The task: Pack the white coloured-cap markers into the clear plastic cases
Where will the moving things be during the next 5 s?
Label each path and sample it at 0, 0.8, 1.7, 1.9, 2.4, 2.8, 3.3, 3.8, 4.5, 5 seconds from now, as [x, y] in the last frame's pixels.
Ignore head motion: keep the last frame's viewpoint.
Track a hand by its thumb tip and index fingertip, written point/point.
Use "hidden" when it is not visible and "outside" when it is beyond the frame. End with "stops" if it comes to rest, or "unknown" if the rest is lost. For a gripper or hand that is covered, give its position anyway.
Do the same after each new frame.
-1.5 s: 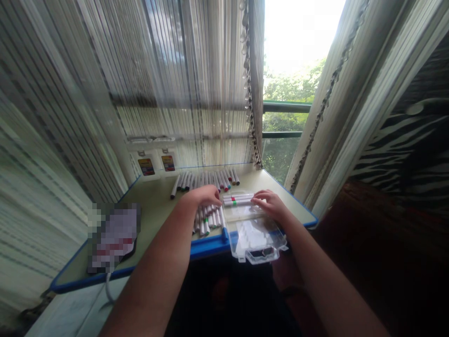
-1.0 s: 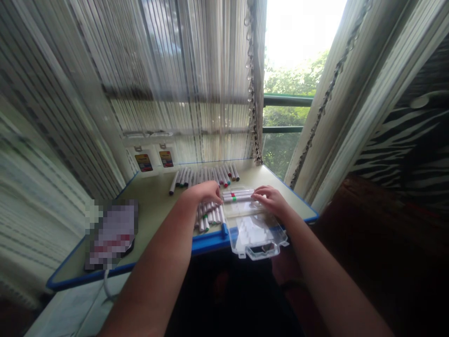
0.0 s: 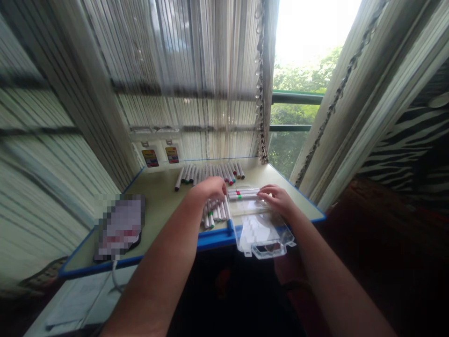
white marker with blue cap: [228, 213] [231, 216] [237, 216] [237, 215] [257, 185] [258, 185] [274, 175] [271, 179] [257, 191] [256, 194]
left hand: [222, 200]/[225, 197] [228, 200]/[227, 199] [225, 205]/[231, 204] [227, 202]/[231, 199] [245, 181]/[242, 177] [258, 189]/[256, 179] [261, 194]/[259, 187] [254, 194]/[254, 191] [244, 196]/[244, 193] [242, 197]/[243, 194]
right hand: [259, 194]/[257, 196] [270, 197]/[257, 191] [273, 194]/[264, 189] [273, 194]/[264, 188] [271, 192]/[263, 189] [260, 190]/[258, 188] [267, 184]/[262, 184] [271, 182]/[266, 181] [271, 187]/[267, 191] [270, 190]/[268, 192]

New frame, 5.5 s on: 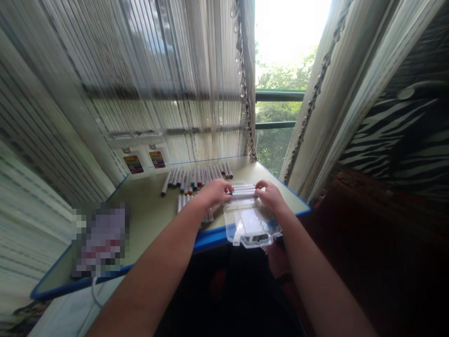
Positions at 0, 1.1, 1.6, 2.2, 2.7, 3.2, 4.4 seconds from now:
white marker with pale grey cap: [208, 209] [208, 209] [208, 209] [208, 209] [203, 207] [203, 212] [200, 191]
left hand: [231, 198]/[232, 194] [223, 189]/[230, 183] [203, 176]/[206, 172] [192, 193]/[196, 191] [193, 195]/[197, 195] [200, 203]/[204, 202] [194, 188]/[199, 195]
right hand: [259, 191]/[255, 190] [258, 187]/[256, 187] [209, 208]/[202, 202] [204, 216]/[198, 210] [201, 214]/[198, 210] [206, 213]/[199, 202] [204, 212]/[194, 211]

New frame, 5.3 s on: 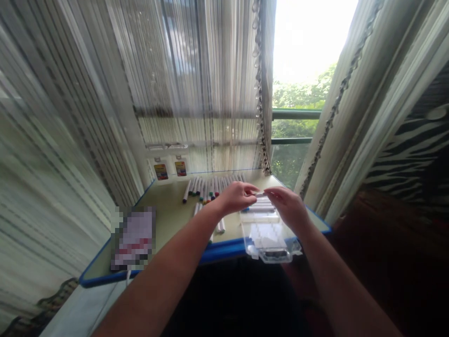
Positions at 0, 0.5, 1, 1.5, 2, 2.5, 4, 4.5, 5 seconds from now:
white marker with pale grey cap: [258, 194] [262, 207] [262, 210] [261, 210] stops
left hand: [254, 199]/[260, 191] [250, 207]/[250, 208] [248, 209]/[247, 210] [249, 210]/[244, 212] [250, 211]/[248, 211] [250, 211]/[249, 212] [248, 204]/[247, 207] [240, 205]/[244, 206] [224, 179]/[230, 175]
right hand: [268, 194]/[265, 194] [275, 202]/[273, 201] [278, 206]/[277, 206] [277, 206]/[276, 206] [276, 206]/[275, 206] [278, 207]/[276, 207] [279, 208]/[277, 208] [280, 205]/[278, 208] [262, 185]/[260, 180]

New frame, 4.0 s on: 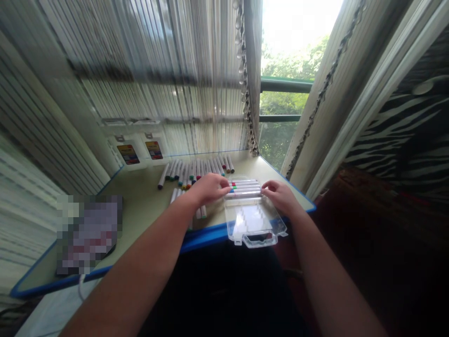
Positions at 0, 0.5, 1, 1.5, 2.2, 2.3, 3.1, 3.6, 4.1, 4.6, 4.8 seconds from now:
white marker with purple cap: hidden hidden [176, 209] [176, 209] [173, 211] [172, 211] [229, 199] [259, 170] [230, 173] [233, 180] [238, 181]
left hand: [230, 188]/[229, 192] [221, 189]/[227, 191] [198, 161]/[206, 156] [161, 208]/[169, 201] [162, 206]/[169, 200] [162, 205]/[168, 200] [205, 186]/[202, 190] [252, 178]/[247, 179] [248, 176]/[242, 171] [247, 183]/[240, 178] [233, 179]/[226, 174]
right hand: [263, 190]/[262, 191] [264, 188]/[263, 191] [242, 166]/[241, 160] [161, 220]/[167, 214] [163, 226]/[169, 226] [164, 225]/[169, 228] [247, 215]/[246, 214] [284, 163]/[278, 160] [255, 184]/[251, 177] [258, 186]/[253, 184] [260, 186]/[255, 183]

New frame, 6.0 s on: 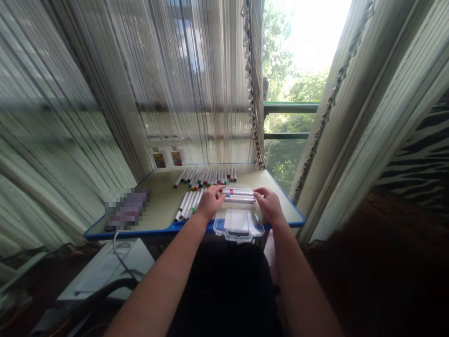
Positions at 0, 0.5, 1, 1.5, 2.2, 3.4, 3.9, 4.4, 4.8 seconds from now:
white marker with purple cap: [240, 192] [240, 192] [242, 196] [240, 197] [241, 196] [240, 200] stops
left hand: [225, 194]/[227, 188] [227, 191]/[227, 195] [228, 195]/[228, 194] [224, 198]/[226, 196] [229, 195]/[229, 194] [225, 194]/[228, 195] [226, 196]/[228, 196] stops

